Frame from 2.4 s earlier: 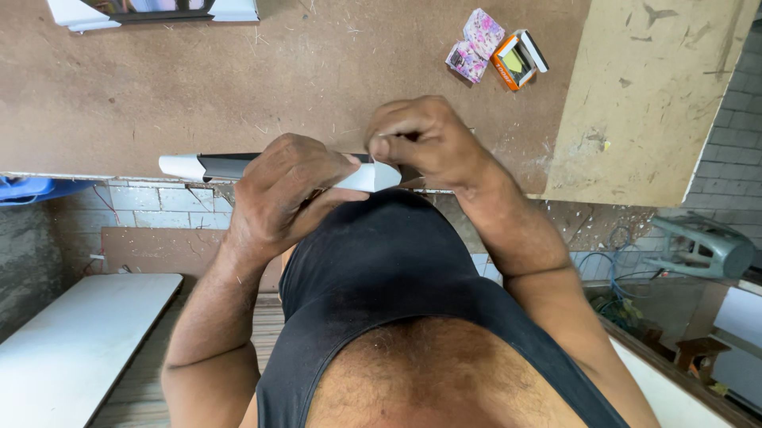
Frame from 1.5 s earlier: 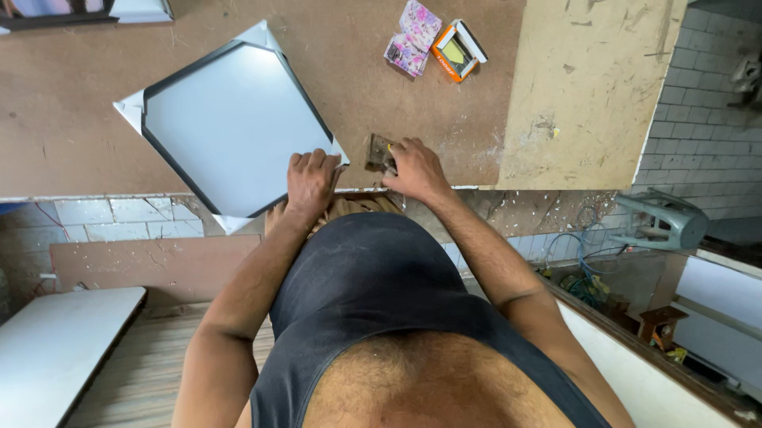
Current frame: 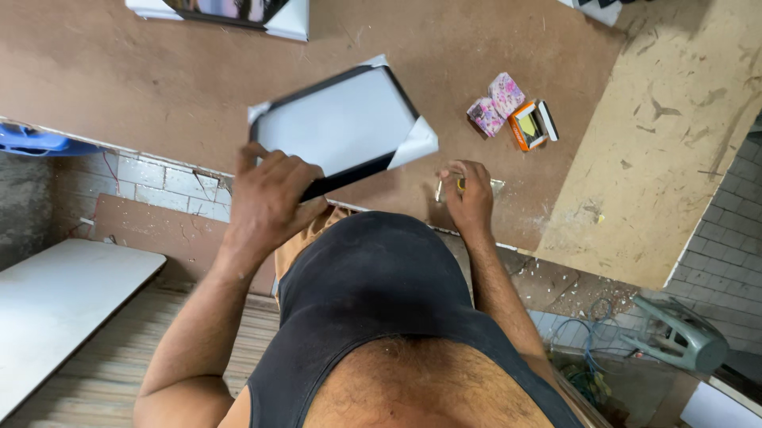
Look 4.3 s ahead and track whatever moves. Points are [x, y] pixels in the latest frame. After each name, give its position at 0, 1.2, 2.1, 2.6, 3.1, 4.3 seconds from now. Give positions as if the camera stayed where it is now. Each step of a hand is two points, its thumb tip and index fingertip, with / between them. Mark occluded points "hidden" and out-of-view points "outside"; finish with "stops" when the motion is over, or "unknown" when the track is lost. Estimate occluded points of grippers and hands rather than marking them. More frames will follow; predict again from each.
framed blue lighthouse picture: [337, 127] outside [232, 25] stops
framed eclipse picture: hidden hidden outside [297, 115] [347, 167] [328, 162]
metal and yellow staple gun: [467, 187] [544, 186] stops
white paper corner protector: [417, 140] outside outside outside hidden hidden
white paper corner protector: hidden hidden hidden hidden [481, 93] [404, 166]
left hand: [309, 194]/[304, 182] [268, 83]/[250, 54] [281, 149]/[239, 119] [138, 102]/[178, 81] [278, 146]/[272, 123] [399, 173]/[377, 118]
right hand: [445, 173]/[454, 166] [380, 101]/[398, 84] outside [406, 185]/[401, 168] [459, 120]/[475, 109] [430, 183]/[443, 171]

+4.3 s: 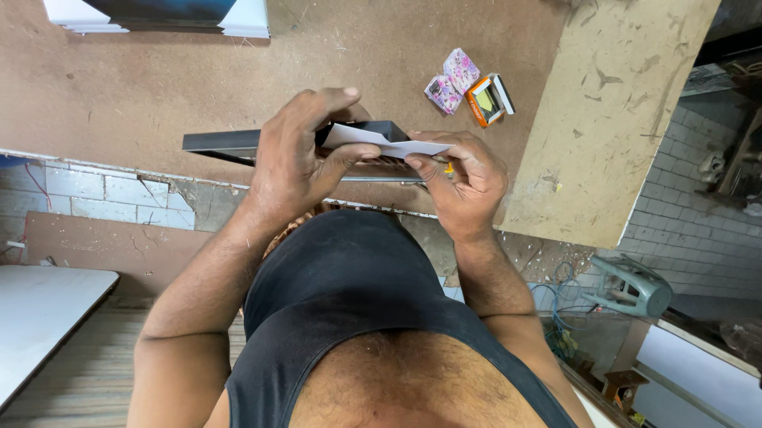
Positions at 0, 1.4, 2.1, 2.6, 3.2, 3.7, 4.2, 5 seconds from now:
framed eclipse picture: [304, 145] [272, 117] [235, 119] [235, 116] [266, 111] [287, 120] [267, 93] [295, 121]
metal and yellow staple gun: [443, 172] [441, 155] [363, 167] [356, 168] [433, 157] stops
white paper corner protector: [383, 143] [366, 164] [345, 154] [343, 154] [369, 151] [407, 123] hidden hidden
white paper corner protector: hidden hidden hidden hidden [456, 65] [454, 40] [361, 84] [365, 134]
left hand: [380, 151]/[354, 93] [366, 178]/[362, 168] [348, 173]/[336, 164] [347, 177]/[337, 165] [237, 205]/[241, 199] [307, 128]/[300, 94] [350, 102]/[323, 36] [348, 155]/[333, 135]
right hand: [410, 159]/[423, 144] [424, 178]/[437, 152] [362, 178]/[382, 176] [353, 178]/[375, 176] [437, 94]/[453, 80] [475, 55]/[473, 56] [383, 101]/[397, 84] [373, 142]/[375, 125]

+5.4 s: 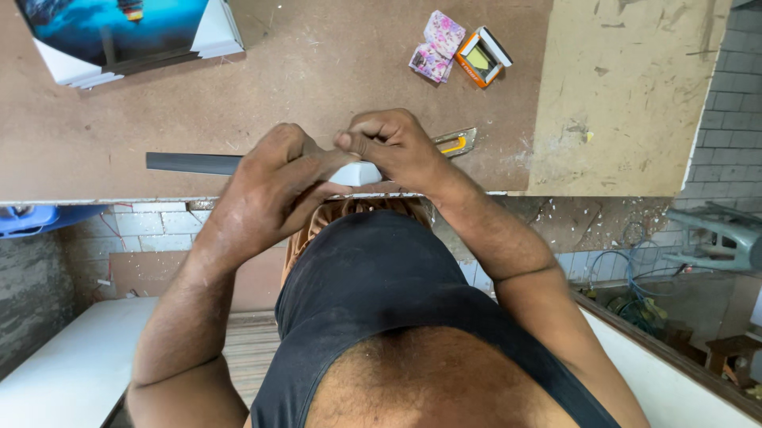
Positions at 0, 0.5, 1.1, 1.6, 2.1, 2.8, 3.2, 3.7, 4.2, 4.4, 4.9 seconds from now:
framed eclipse picture: [280, 168] [248, 139] [242, 141] [245, 141] [242, 150] [207, 171] [219, 164] [226, 173] [248, 177] [232, 167] [243, 146]
metal and yellow staple gun: [452, 144] [424, 163] [361, 174] [359, 176] [384, 170] [384, 170] [384, 170] [384, 170] [384, 170] [384, 170] [392, 167]
white paper corner protector: hidden [280, 53] [290, 62] [284, 55] [271, 58] hidden hidden hidden hidden hidden [147, 132]
white paper corner protector: [355, 174] [349, 168] [350, 159] [353, 161] [346, 169] [344, 158] [353, 157] [363, 156] [306, 96] [291, 81] [267, 56]
white paper corner protector: hidden hidden hidden hidden [413, 63] [375, 64] [308, 137] [300, 149] [340, 174] [317, 134] [346, 165]
left hand: [349, 190]/[349, 150] [355, 181]/[346, 174] [356, 179]/[347, 167] [353, 182]/[348, 166] [239, 236]/[241, 235] [290, 167]/[252, 121] [301, 154]/[250, 104] [300, 171]/[275, 158] [328, 191]/[326, 151] [316, 165]/[303, 132] [350, 180]/[342, 174]
right hand: [347, 144]/[350, 152] [418, 187]/[424, 160] [367, 183]/[390, 179] [366, 185]/[388, 177] [404, 95]/[422, 66] [418, 98]/[421, 87] [349, 141]/[350, 125] [341, 163]/[346, 133] [324, 145]/[316, 158] [387, 107]/[398, 108] [405, 184]/[411, 166]

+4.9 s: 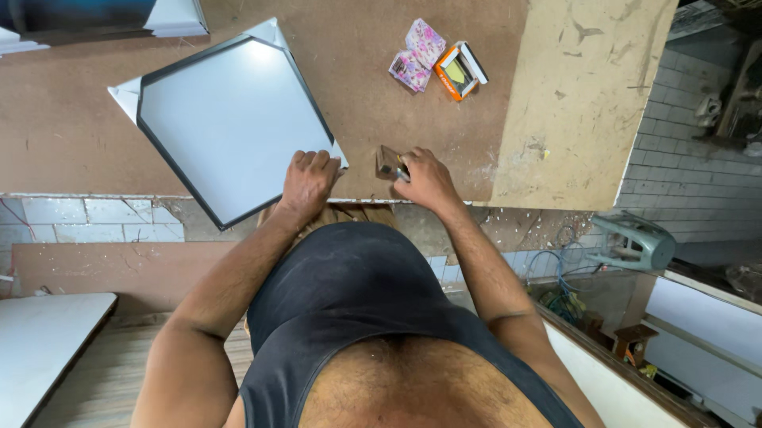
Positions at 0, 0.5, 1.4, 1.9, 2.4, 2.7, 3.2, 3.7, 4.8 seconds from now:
framed eclipse picture: [232, 125] [231, 123] [232, 120] [260, 165] [247, 128] [241, 131] [267, 140] [270, 129] [219, 127]
metal and yellow staple gun: [393, 164] [352, 171] [392, 166] [392, 166] [392, 166] [392, 166] [392, 166] [392, 166] [347, 168]
white paper corner protector: [126, 97] [124, 89] [124, 81] [85, 196] [101, 142] [95, 146] [111, 140] [119, 149] [216, 218]
white paper corner protector: [268, 32] [282, 42] [273, 28] hidden hidden hidden hidden hidden [114, 96]
white paper corner protector: [339, 156] [339, 153] [338, 156] [387, 135] hidden hidden hidden hidden hidden
white paper corner protector: hidden hidden [417, 53] [421, 59] [337, 102] [329, 107] [338, 136] [313, 122] [332, 152]
left hand: [342, 171]/[335, 164] [341, 174]/[333, 162] [221, 215]/[220, 212] [273, 176]/[268, 148] [329, 141]/[294, 56] [316, 122]/[276, 78] [327, 161]/[300, 141] [310, 146]/[301, 111] [334, 169]/[325, 158]
right hand: [397, 181]/[404, 164] [352, 181]/[375, 177] [400, 86]/[424, 61] [438, 61]/[440, 58] [372, 117]/[388, 88] [365, 120]/[370, 99] [343, 122]/[339, 122] [365, 98]/[374, 96] [351, 177]/[372, 172]

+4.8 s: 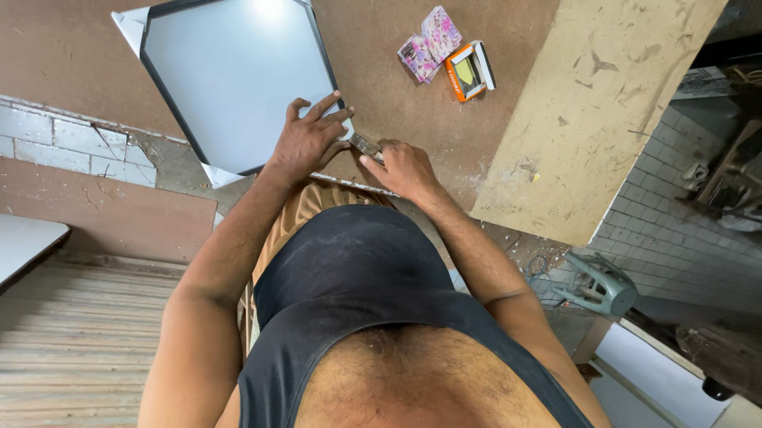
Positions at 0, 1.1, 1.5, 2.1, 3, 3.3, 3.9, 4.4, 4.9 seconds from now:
framed eclipse picture: [236, 81] [231, 100] outside outside outside stops
framed mosque picture: hidden hidden hidden hidden hidden outside outside [322, 100] [357, 129]
metal and yellow staple gun: [369, 147] [414, 151] [459, 138] stops
white paper corner protector: [220, 177] outside outside outside outside outside outside hidden hidden
white paper corner protector: [131, 26] [82, 38] hidden outside outside stops
white paper corner protector: hidden outside [386, 149] [364, 55] outside stops
white paper corner protector: [346, 128] [357, 135] outside outside outside outside outside outside hidden
white paper corner protector: hidden hidden hidden hidden hidden hidden hidden [473, 41] [453, 37]
left hand: [347, 146]/[339, 133] [272, 180]/[271, 165] [190, 66]/[173, 36] outside [215, 81]/[128, 18] [181, 82]/[100, 42] outside [208, 71]/[191, 14] [289, 103]/[290, 70]
right hand: [363, 158]/[383, 157] [405, 146]/[417, 147] [409, 118]/[398, 89] [367, 5]/outside outside outside [476, 99]/[474, 69] [439, 84]/[477, 58] [444, 49]/[445, 44]

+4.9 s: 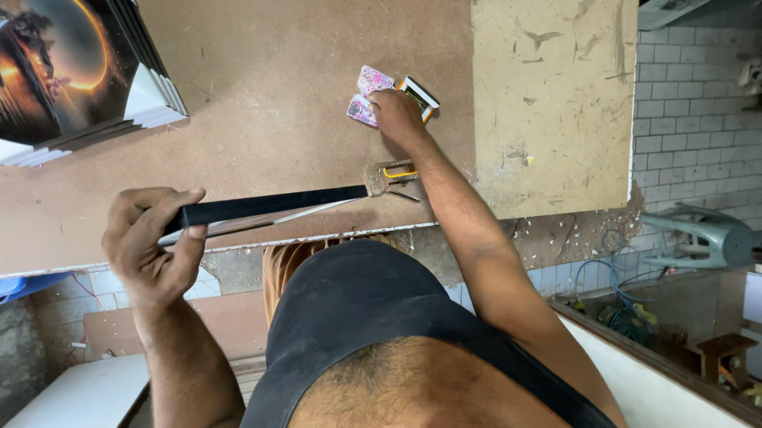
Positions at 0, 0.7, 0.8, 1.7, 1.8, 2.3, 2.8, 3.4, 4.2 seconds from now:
framed mosque picture: [268, 212] [205, 229] [206, 229] [224, 241] [225, 244] [221, 199] [213, 201] [217, 204] [219, 206]
metal and yellow staple gun: [392, 177] [392, 177] [392, 177] [392, 177] [392, 177] [387, 184] [360, 202] [331, 210] [368, 195]
white paper corner protector: [370, 95] [269, 192] [264, 197] [288, 232] [296, 235] [313, 207] [312, 198] [316, 202] [318, 192]
left hand: [204, 216]/[193, 195] [275, 219]/[228, 173] [267, 210]/[224, 172] [287, 249]/[275, 211] [290, 249]/[283, 211] [324, 219]/[313, 213] [322, 213]/[313, 204] [325, 216]/[315, 207] [236, 293]/[223, 288]
right hand: [369, 106]/[369, 102] [313, 192]/[316, 168] [304, 197]/[307, 180] [290, 210]/[286, 216] [276, 216]/[303, 227] [386, 209]/[392, 179] [359, 211]/[380, 205] [335, 219]/[358, 213] [366, 126]/[377, 106]

